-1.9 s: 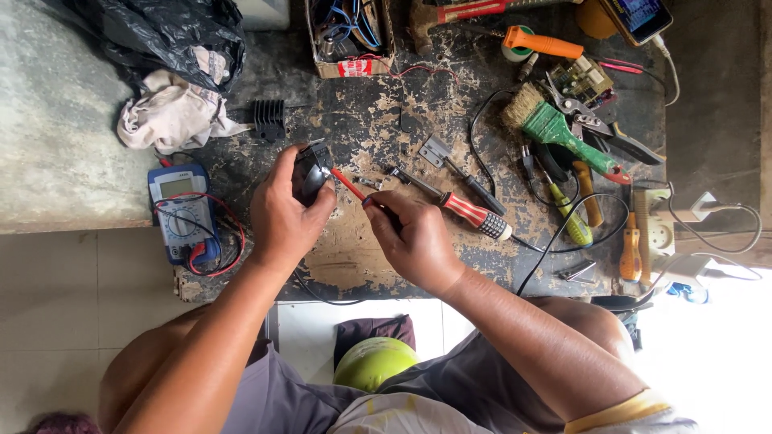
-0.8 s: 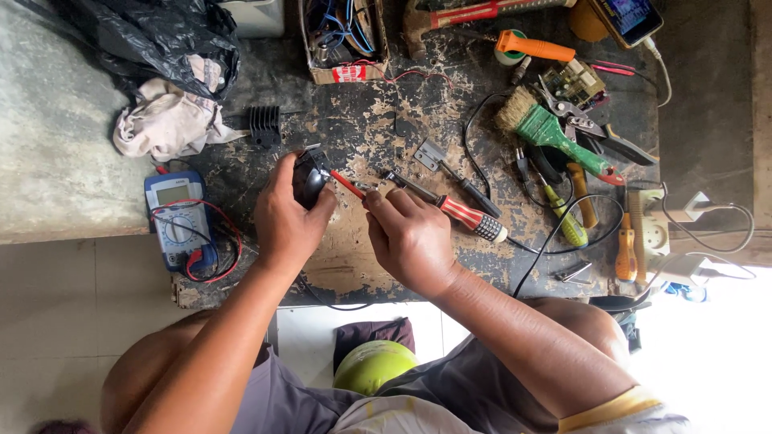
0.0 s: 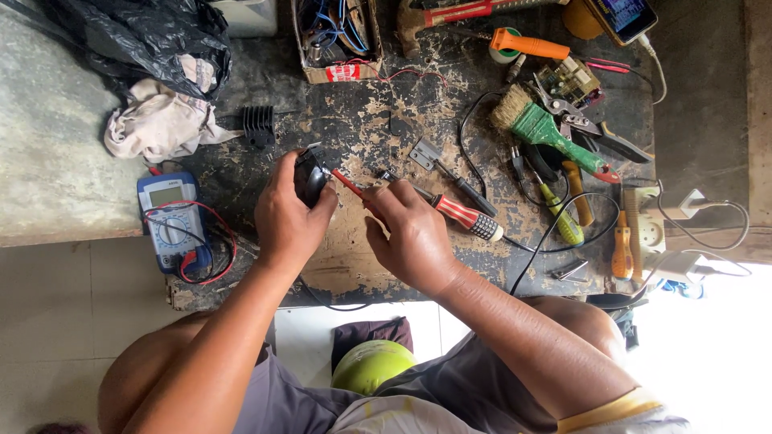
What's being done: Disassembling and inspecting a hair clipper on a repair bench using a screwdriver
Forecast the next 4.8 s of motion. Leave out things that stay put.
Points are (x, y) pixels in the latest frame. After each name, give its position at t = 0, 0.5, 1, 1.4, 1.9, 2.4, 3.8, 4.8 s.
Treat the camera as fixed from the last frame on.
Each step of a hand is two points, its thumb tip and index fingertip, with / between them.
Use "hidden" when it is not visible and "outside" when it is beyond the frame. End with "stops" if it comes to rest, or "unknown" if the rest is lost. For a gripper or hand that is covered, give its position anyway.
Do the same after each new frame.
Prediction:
black corded hair clipper: (310, 180) (309, 180) (307, 180) (308, 180) (307, 181) (304, 178) (337, 188) (323, 180)
red-shafted screwdriver with red and blue handle: (362, 195) (365, 195) (365, 194) (366, 195) (366, 194) (372, 194) (422, 176) (422, 176)
left hand: (328, 188)/(304, 153) (325, 187)/(303, 154) (326, 186)/(300, 154) (327, 187)/(302, 152) (326, 188)/(299, 155) (319, 184)/(298, 153) (350, 190)/(324, 156) (326, 179)/(307, 153)
right hand: (371, 219)/(363, 197) (374, 212)/(365, 200) (372, 217)/(362, 193) (375, 211)/(366, 193) (377, 212)/(368, 190) (380, 211)/(375, 194) (339, 233)/(356, 209) (339, 248)/(338, 211)

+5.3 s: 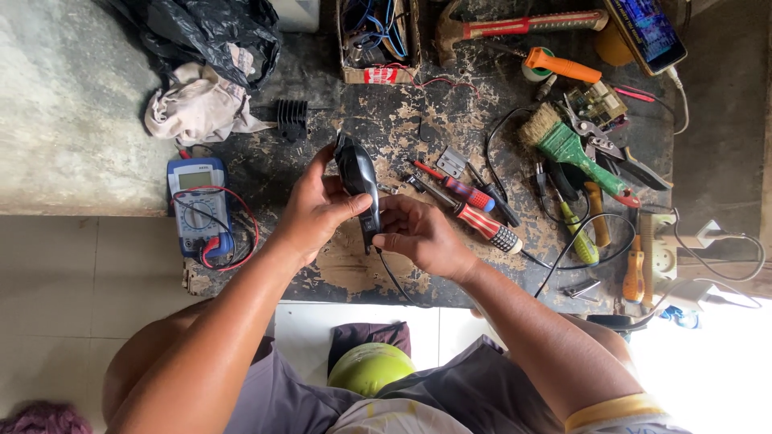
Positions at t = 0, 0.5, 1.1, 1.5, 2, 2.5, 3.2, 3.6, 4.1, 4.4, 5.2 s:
black corded hair clipper: (359, 183) (358, 182) (344, 181) (344, 178) (352, 182) (352, 182) (365, 186) (366, 187) (371, 194) (378, 197) (379, 198)
left hand: (372, 198)/(342, 147) (373, 195)/(341, 143) (355, 180)/(324, 151) (364, 175)/(336, 162) (366, 178)/(351, 171) (361, 170)/(349, 170) (377, 203)/(346, 152) (378, 209)/(356, 154) (378, 207)/(368, 163) (378, 213)/(380, 173) (385, 209)/(376, 182)
right hand: (368, 245)/(368, 211) (369, 243)/(368, 206) (375, 237)/(365, 199) (376, 232)/(368, 205) (376, 232)/(372, 218) (381, 230)/(377, 226) (363, 226)/(370, 193) (360, 229)/(369, 199) (362, 230)/(373, 211) (360, 236)/(384, 216) (362, 236)/(392, 221)

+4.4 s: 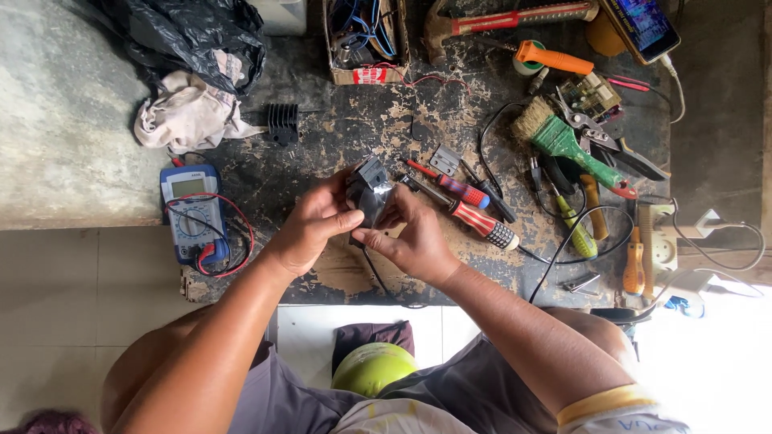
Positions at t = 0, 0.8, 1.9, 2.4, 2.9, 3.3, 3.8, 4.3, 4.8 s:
black corded hair clipper: (370, 198) (372, 199) (368, 207) (361, 205) (356, 200) (351, 202) (353, 205) stops
red-shafted screwdriver with red and blue handle: (445, 181) (445, 181) (445, 181) (445, 181) (445, 181) (437, 177) (441, 176) (429, 193) (420, 194)
left hand: (371, 213)/(372, 174) (378, 210)/(368, 183) (378, 216)/(360, 178) (385, 218)/(351, 178) (376, 206)/(348, 175) (350, 180)/(357, 163) (354, 186)/(367, 179) (349, 183)/(352, 192) (351, 183)/(355, 191)
right hand: (354, 238)/(378, 216) (357, 237)/(386, 221) (359, 237)/(363, 227) (360, 234)/(356, 233) (353, 233)/(349, 220) (443, 182)/(440, 179) (447, 193)/(450, 177) (435, 205)/(434, 192) (427, 208)/(427, 202)

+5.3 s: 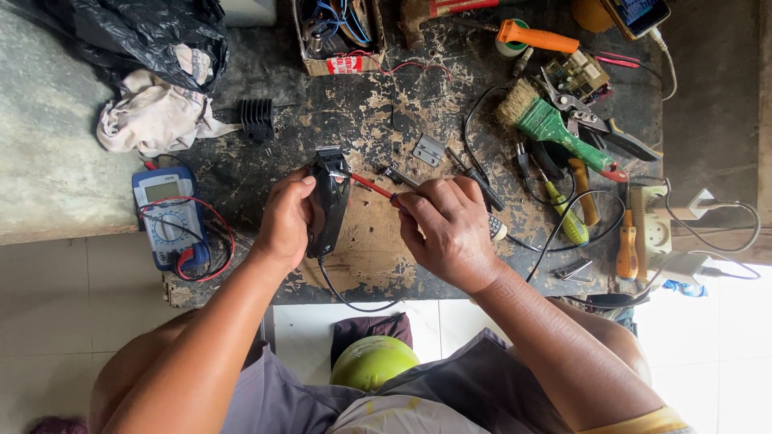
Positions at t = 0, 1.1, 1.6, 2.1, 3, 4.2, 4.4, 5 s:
black corded hair clipper: (328, 203) (322, 205) (329, 208) (328, 208) (333, 211) (313, 193) (314, 191) (309, 187)
red-shafted screwdriver with red and blue handle: (392, 197) (392, 196) (393, 193) (390, 187) (382, 186) (382, 206) (382, 205) (376, 202)
left hand: (315, 183)/(326, 182) (304, 170)/(341, 159) (312, 173)/(344, 151) (309, 177)/(339, 149) (331, 190)/(333, 146) (337, 195)/(325, 149) (337, 200)/(326, 157) (332, 195)/(316, 153)
right hand: (402, 205)/(398, 201) (399, 212)/(401, 199) (397, 208)/(398, 194) (396, 202)/(398, 189) (389, 200)/(391, 187) (387, 215)/(385, 205) (386, 212)/(385, 202) (380, 208)/(374, 199)

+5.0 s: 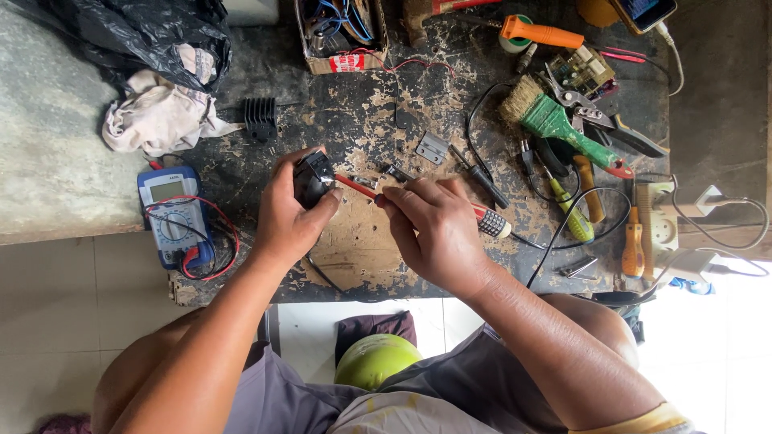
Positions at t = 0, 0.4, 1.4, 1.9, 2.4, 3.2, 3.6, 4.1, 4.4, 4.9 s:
black corded hair clipper: (312, 184) (312, 185) (310, 185) (312, 183) (317, 185) (319, 191) (317, 192) (318, 207) (322, 211) (326, 213)
red-shafted screwdriver with red and blue handle: (379, 199) (377, 202) (376, 200) (377, 201) (383, 203) (377, 208) (434, 139) (431, 127) (470, 129) (470, 129)
left hand: (335, 193)/(318, 151) (332, 192)/(315, 149) (331, 194)/(315, 151) (330, 194)/(316, 148) (334, 195)/(323, 150) (337, 205)/(328, 164) (341, 189)/(328, 161) (332, 182)/(333, 169) (334, 171)/(341, 175) (328, 168)/(340, 170)
right hand: (383, 205)/(377, 196) (388, 204)/(383, 211) (378, 205)/(384, 203) (376, 215)/(385, 202) (377, 222)/(386, 205) (381, 212)/(383, 213) (432, 154)/(443, 139) (432, 159)/(438, 136) (430, 169)/(434, 145) (422, 171)/(427, 148)

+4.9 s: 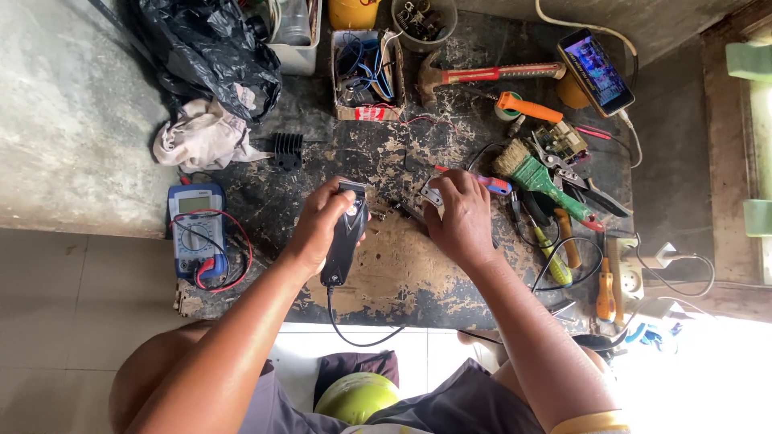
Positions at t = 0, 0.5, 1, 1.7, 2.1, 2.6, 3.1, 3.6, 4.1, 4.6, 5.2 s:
black corded hair clipper: (345, 234) (346, 234) (357, 232) (365, 233) (361, 224) (367, 230) (379, 226) (382, 231) (386, 235) (378, 222) (363, 229)
left hand: (353, 195)/(361, 199) (369, 203)/(364, 204) (365, 209)/(375, 191) (367, 228)/(371, 168) (353, 200)/(346, 153) (373, 201)/(342, 164) (385, 221)/(360, 173) (379, 211)/(368, 190) (373, 204)/(373, 194) (376, 198)/(374, 175) (362, 202)/(368, 190)
right hand: (427, 209)/(433, 189) (423, 212)/(427, 192) (392, 218)/(381, 210) (382, 224)/(376, 224) (376, 232)/(378, 201) (355, 251)/(376, 194) (376, 247)/(380, 189) (372, 247)/(375, 190) (390, 241)/(385, 184) (368, 252)/(380, 193) (362, 255)/(373, 204)

